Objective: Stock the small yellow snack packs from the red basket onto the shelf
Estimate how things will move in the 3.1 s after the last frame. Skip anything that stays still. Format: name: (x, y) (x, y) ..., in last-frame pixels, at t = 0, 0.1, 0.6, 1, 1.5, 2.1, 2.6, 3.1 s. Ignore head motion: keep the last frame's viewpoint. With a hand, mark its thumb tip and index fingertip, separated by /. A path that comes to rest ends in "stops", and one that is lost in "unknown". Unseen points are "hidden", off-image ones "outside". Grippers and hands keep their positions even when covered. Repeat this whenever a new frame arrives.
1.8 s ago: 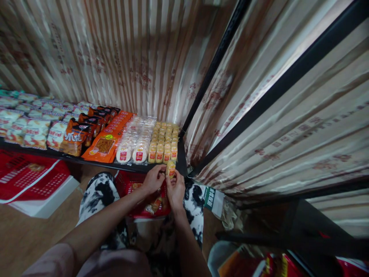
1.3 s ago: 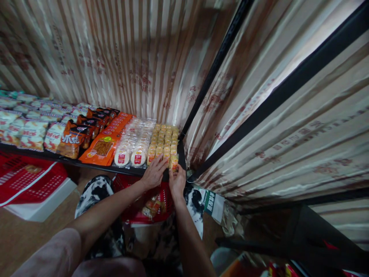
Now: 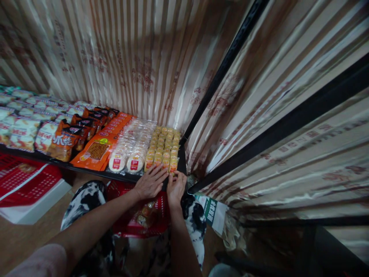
left hand: (163, 185)/(170, 174) (162, 185)/(170, 174) (162, 186)/(170, 174) (162, 185)/(169, 174) (162, 185)/(169, 174) (163, 186)/(168, 174) (163, 185)/(168, 173) (156, 184)/(162, 173)

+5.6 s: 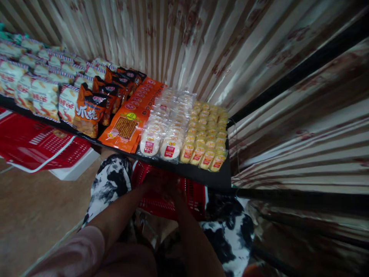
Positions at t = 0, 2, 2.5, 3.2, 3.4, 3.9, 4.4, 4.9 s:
small yellow snack pack: hidden (161, 181) (168, 186) (183, 179) (186, 175) (188, 163) (188, 160) (188, 159)

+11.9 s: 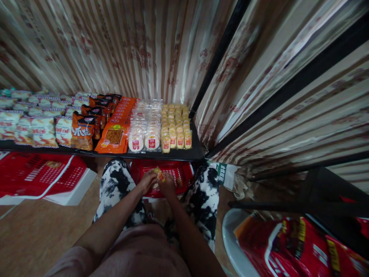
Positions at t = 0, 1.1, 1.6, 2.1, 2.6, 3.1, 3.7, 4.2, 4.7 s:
small yellow snack pack: (160, 175) (171, 172) (178, 169) (180, 163) (182, 156) (180, 149) (182, 144) stops
left hand: (159, 176)/(158, 172) (164, 172)/(166, 167) (173, 170)/(174, 163) (177, 164)/(178, 161) (179, 155)/(178, 152) (172, 158)/(177, 154) (169, 161)/(176, 154) (168, 161)/(175, 155) (167, 158)/(174, 153)
right hand: (160, 180)/(161, 176) (170, 178)/(174, 173) (177, 175)/(181, 169) (180, 170)/(183, 164) (180, 163)/(184, 158) (178, 154)/(182, 150) (177, 151)/(179, 146) (177, 152)/(178, 150) (176, 151)/(176, 151)

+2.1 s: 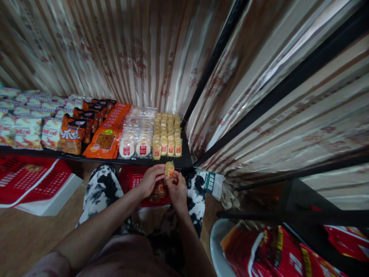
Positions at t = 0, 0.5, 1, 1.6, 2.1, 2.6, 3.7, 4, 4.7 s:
small yellow snack pack: (170, 170) (171, 163) (170, 155) (172, 151) (171, 151) (171, 150) (172, 143) stops
left hand: (166, 171)/(167, 167) (168, 162)/(167, 159) (162, 165)/(166, 160) (159, 167)/(165, 160) (157, 167)/(165, 162) (157, 165)/(163, 159) (163, 159)/(168, 149) (165, 158)/(171, 148) (167, 159)/(171, 148)
right hand: (169, 177)/(172, 171) (168, 170)/(173, 165) (167, 161)/(172, 157) (167, 158)/(169, 153) (167, 159)/(168, 157) (166, 158)/(166, 158) (175, 147)/(185, 139) (173, 145)/(180, 138) (181, 145)/(187, 141)

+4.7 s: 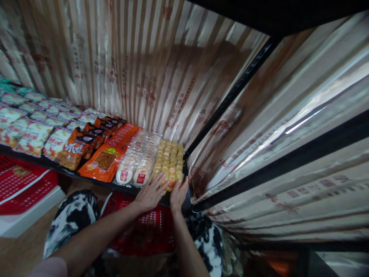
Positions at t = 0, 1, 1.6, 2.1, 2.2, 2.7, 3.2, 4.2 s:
left hand: (163, 194)/(170, 183) (162, 193)/(169, 182) (164, 192)/(169, 180) (167, 190)/(171, 178) (167, 190)/(172, 178) (168, 188)/(173, 176) (153, 148)/(154, 141) (167, 149)/(167, 146)
right hand: (181, 181)/(187, 177) (170, 183)/(181, 174) (172, 181)/(183, 174) (174, 181)/(184, 174) (175, 179)/(185, 173) (179, 172)/(186, 165) (163, 149)/(162, 142) (170, 147)/(169, 144)

